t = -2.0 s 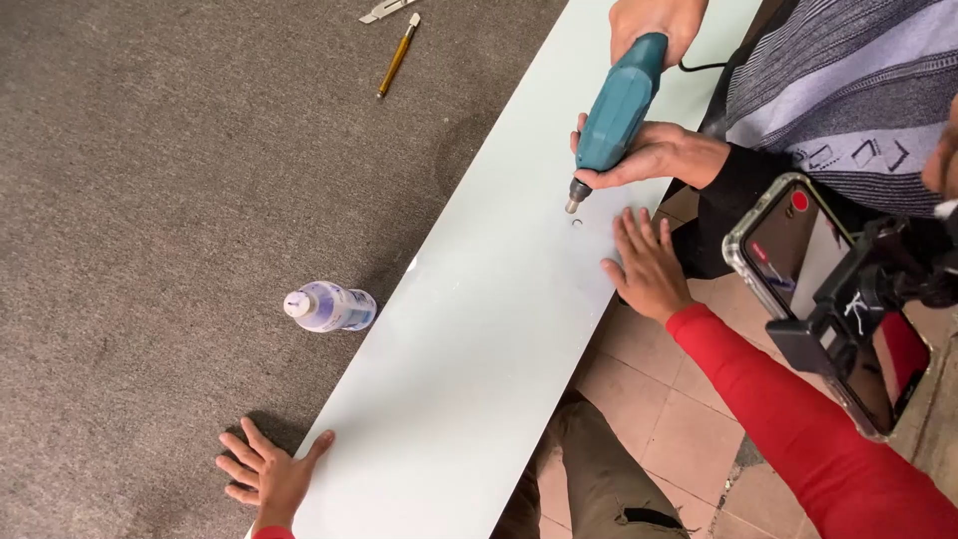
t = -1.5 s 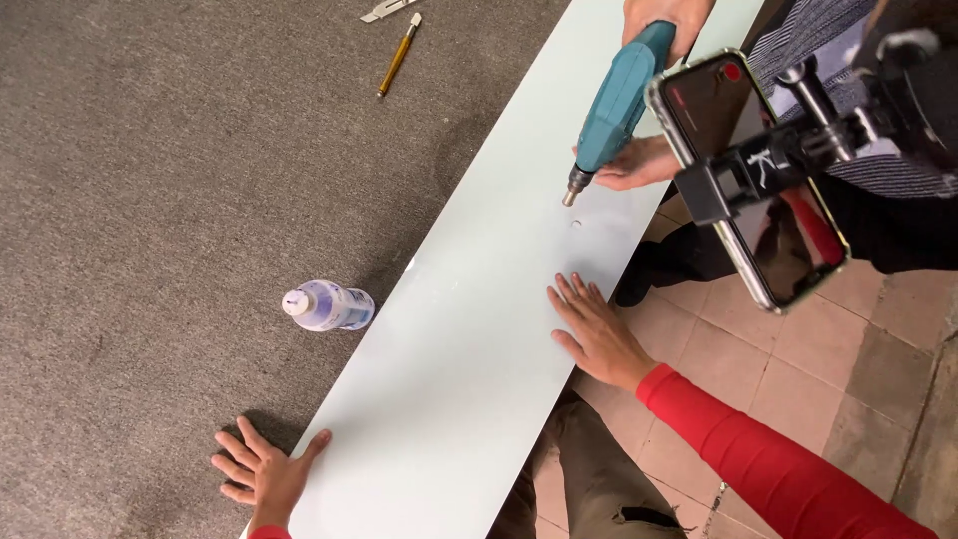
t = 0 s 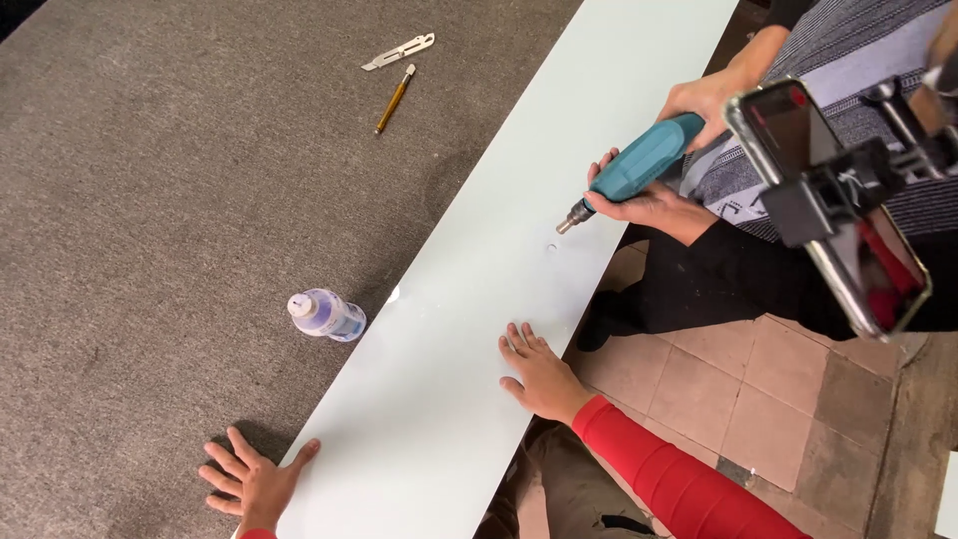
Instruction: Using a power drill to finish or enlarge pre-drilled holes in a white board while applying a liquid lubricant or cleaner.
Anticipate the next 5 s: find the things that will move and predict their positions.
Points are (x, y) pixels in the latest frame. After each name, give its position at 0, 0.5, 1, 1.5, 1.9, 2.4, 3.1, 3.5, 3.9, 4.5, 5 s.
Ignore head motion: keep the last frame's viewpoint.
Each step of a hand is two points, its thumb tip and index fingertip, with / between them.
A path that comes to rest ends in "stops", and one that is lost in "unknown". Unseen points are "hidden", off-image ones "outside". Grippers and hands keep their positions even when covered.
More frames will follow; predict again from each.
right hand: (504, 379)/(500, 340) (507, 375)/(503, 335) (506, 377)/(502, 336) (512, 380)/(502, 338) (515, 386)/(499, 347) (529, 326)/(515, 290) (507, 365)/(494, 328) stops

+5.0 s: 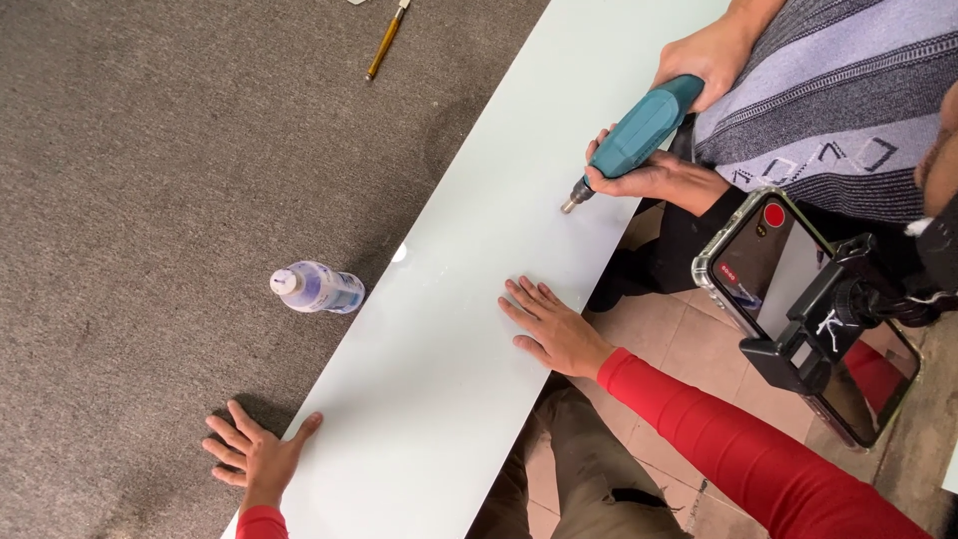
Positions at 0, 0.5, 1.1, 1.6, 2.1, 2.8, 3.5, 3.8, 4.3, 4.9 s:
clear plastic water bottle with blue label: (319, 287) (319, 287) (319, 287) (319, 287) (320, 286) (560, 297) stops
right hand: (515, 337)/(499, 300) (533, 369)/(501, 340) (517, 386)/(487, 356) (382, 342)/(391, 260) (303, 320)/(325, 278) (566, 270)/(548, 280) (555, 265)/(536, 279) stops

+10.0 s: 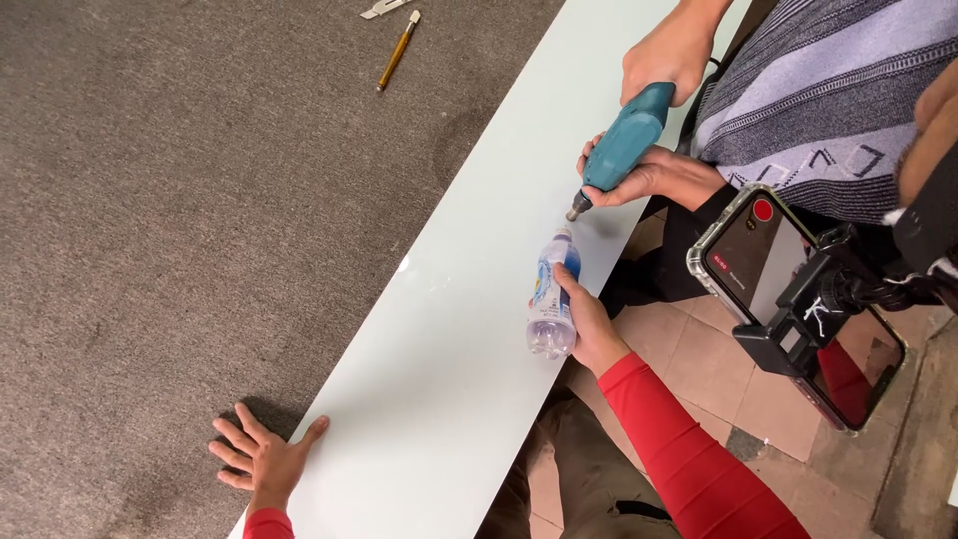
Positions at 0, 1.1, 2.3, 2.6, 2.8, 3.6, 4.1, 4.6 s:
clear plastic water bottle with blue label: (554, 292) (528, 381) (544, 401) (563, 340) (568, 308) (546, 340) (527, 391) (534, 365)
right hand: (557, 265)/(540, 281) (512, 377)/(508, 358) (529, 392)/(526, 382) (559, 312)/(543, 320) (562, 281)/(553, 290) (536, 319)/(529, 325) (508, 405)/(513, 378) (521, 359)/(518, 347)

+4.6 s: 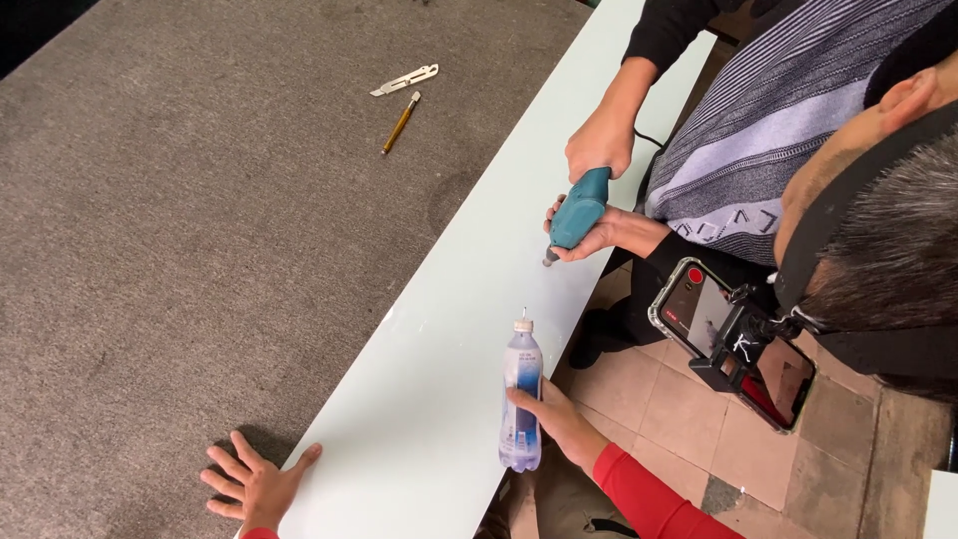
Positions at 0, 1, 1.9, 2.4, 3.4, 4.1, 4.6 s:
clear plastic water bottle with blue label: (521, 397) (545, 336) (505, 377) (521, 349) (540, 328) (507, 381) (474, 435)
right hand: (509, 391)/(506, 381) (540, 310)/(531, 322) (490, 382)/(493, 371) (510, 347)/(512, 330) (541, 298)/(525, 312) (498, 357)/(487, 374) (457, 445)/(457, 418)

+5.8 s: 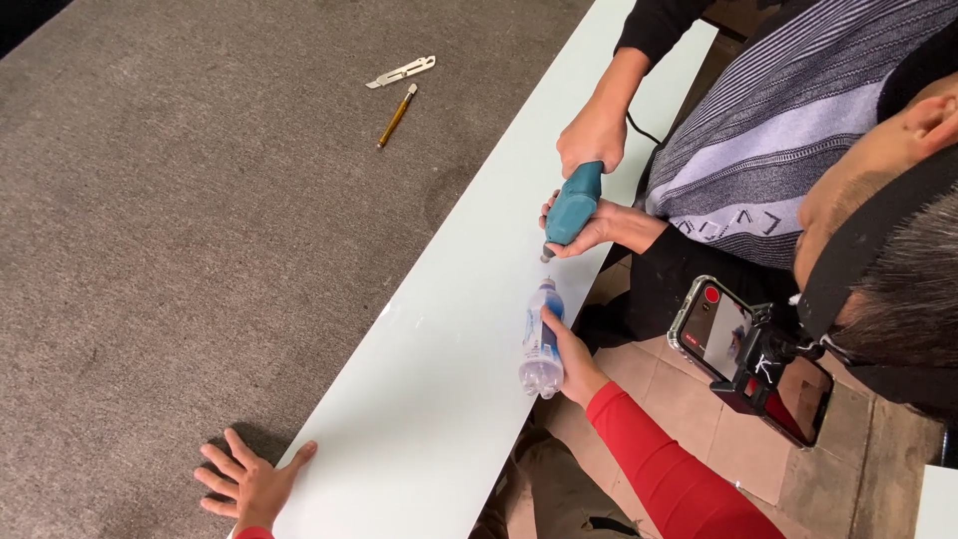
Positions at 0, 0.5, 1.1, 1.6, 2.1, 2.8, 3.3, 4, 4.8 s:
clear plastic water bottle with blue label: (543, 338) (541, 335) (514, 396) (438, 398) (436, 400) (521, 350) (541, 330) (439, 397) (432, 422)
right hand: (544, 308)/(528, 317) (540, 307)/(527, 317) (502, 386)/(496, 380) (420, 429)/(425, 386) (421, 426)/(425, 384) (522, 320)/(507, 326) (542, 301)/(527, 308) (422, 434)/(426, 389) (422, 448)/(419, 405)

